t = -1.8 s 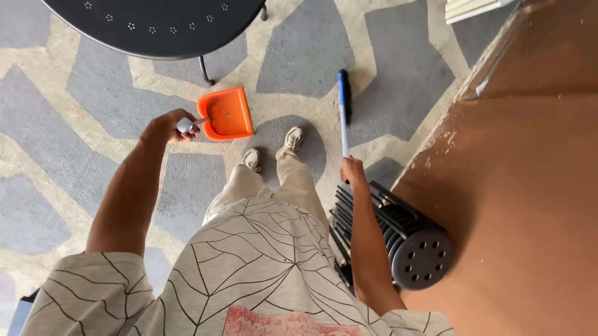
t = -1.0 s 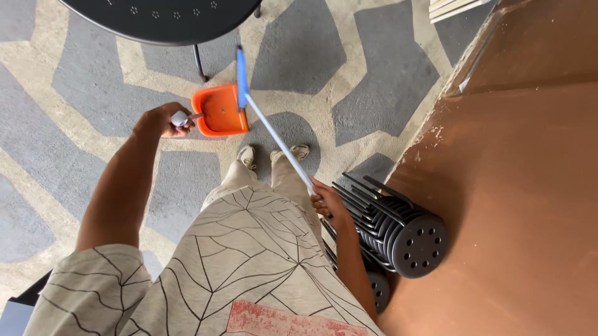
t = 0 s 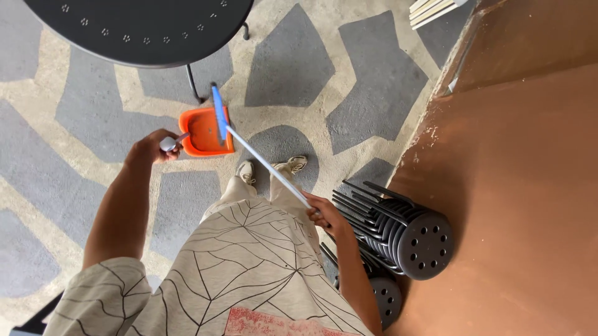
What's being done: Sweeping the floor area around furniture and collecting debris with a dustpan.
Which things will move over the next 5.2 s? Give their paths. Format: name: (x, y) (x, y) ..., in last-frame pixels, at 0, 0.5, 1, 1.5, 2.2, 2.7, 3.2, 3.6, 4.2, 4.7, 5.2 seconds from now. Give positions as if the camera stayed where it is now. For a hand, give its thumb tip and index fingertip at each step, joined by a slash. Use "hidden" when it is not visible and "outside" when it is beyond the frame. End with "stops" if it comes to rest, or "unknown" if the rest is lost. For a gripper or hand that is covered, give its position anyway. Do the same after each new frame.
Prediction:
orange dustpan with long handle: (203, 133) (238, 123) (255, 117) (276, 109) (300, 74) (293, 63) (292, 62) (303, 47) (302, 41) (302, 38) (299, 43)
blue broom with black bristles: (250, 149) (365, 141) (314, 133) (341, 121) (418, 60) (352, 53) (347, 35) (386, 4) (347, 39) (371, 21) (344, 40)
left hand: (179, 138)/(180, 141) (199, 140)/(199, 144) (225, 121)/(224, 125) (237, 130)/(238, 137) (268, 95)/(270, 99) (267, 79)/(269, 84) (268, 87)/(271, 91) (280, 59)/(282, 61) (276, 44)/(279, 45) (278, 44)/(281, 46) (279, 48)/(283, 51)
right hand: (307, 200)/(303, 192) (358, 185)/(362, 183) (330, 179)/(326, 177) (380, 175)/(371, 171) (410, 99)/(409, 99) (373, 99)/(366, 101) (396, 73)/(387, 72) (393, 46)/(392, 43) (373, 68)/(366, 76) (408, 68)/(402, 65) (381, 80)/(376, 77)

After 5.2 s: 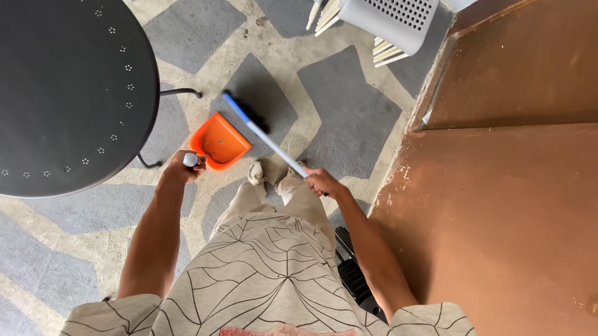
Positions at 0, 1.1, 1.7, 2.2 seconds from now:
orange dustpan with long handle: (218, 143) (208, 145) (202, 142) (202, 130)
blue broom with black bristles: (264, 137) (244, 157) (241, 127) (248, 118)
left hand: (196, 153)/(199, 156) (185, 156)/(187, 162) (189, 160)/(193, 164) (197, 167)/(203, 171)
right hand: (305, 178)/(305, 168) (288, 187)/(288, 179) (270, 172)/(271, 162) (299, 162)/(301, 157)

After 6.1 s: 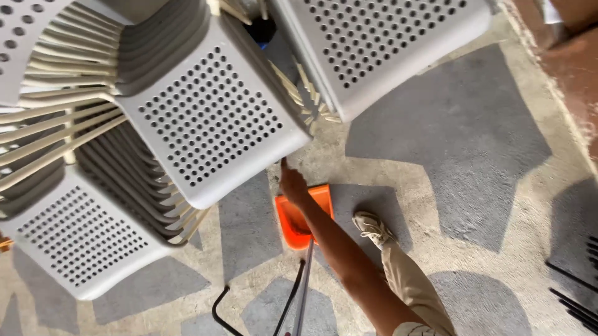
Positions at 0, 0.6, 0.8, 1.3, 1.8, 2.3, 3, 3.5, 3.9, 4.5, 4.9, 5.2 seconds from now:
orange dustpan with long handle: hidden hidden hidden (275, 250) (247, 287) (220, 333) (234, 330) outside outside outside outside outside
blue broom with black bristles: (264, 45) (283, 169) (287, 181) (296, 209) (283, 166) (295, 261) (286, 262) (270, 232) (270, 293) (252, 253) (247, 242) (245, 303)
right hand: (280, 183)/(281, 158) (291, 193)/(289, 172) (286, 165)/(284, 161) (353, 280)/(346, 254) (297, 184)/(293, 166) outside/(386, 322) (387, 329)/(368, 298) (340, 275)/(337, 250) (373, 323)/(362, 302) (338, 320)/(331, 297) (328, 304)/(319, 285) outside

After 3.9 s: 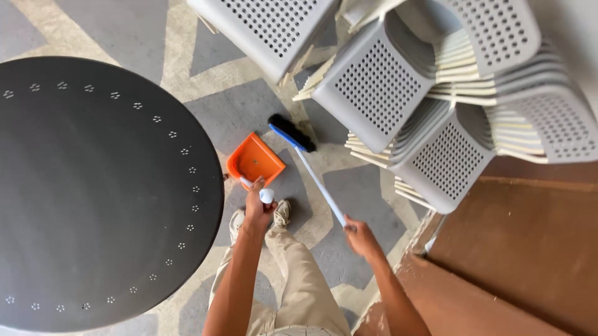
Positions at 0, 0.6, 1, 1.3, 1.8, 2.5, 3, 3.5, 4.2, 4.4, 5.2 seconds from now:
orange dustpan with long handle: (255, 163) (251, 152) (259, 143) (256, 151) (259, 159) (277, 173) (285, 175) (280, 189) (274, 204) (275, 201) (277, 210)
blue broom with black bristles: (308, 168) (294, 141) (285, 133) (302, 155) (297, 157) (343, 145) (329, 177) (370, 161) (333, 214) (346, 198) (344, 221)
left hand: (263, 181)/(262, 177) (262, 186)/(265, 179) (259, 194)/(263, 186) (259, 197)/(262, 188) (261, 198)/(261, 190) (245, 182)/(249, 181) (269, 183)/(273, 189) (265, 207)/(269, 204) (260, 214)/(259, 214) (260, 220)/(261, 216) (257, 234)/(260, 237)
right hand: (346, 231)/(344, 222) (284, 219)/(291, 208) (276, 209)/(283, 197) (328, 234)/(331, 223) (314, 222)/(315, 207) (351, 200)/(350, 191) (366, 220)/(360, 215) (401, 214)/(392, 201) (396, 242)/(383, 228) (415, 236)/(404, 220) (427, 225)/(409, 213)

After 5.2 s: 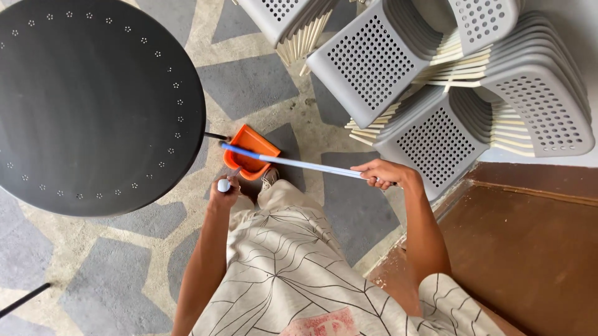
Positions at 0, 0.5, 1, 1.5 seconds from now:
blue broom with black bristles: (292, 162) (290, 125) (294, 114) (284, 129)
left hand: (227, 174)/(229, 177) (236, 166)/(238, 166) (236, 166)/(237, 165) (231, 170)/(235, 168)
right hand: (362, 175)/(354, 167) (330, 148)/(326, 141) (355, 139)/(350, 132) (345, 144)/(337, 136)

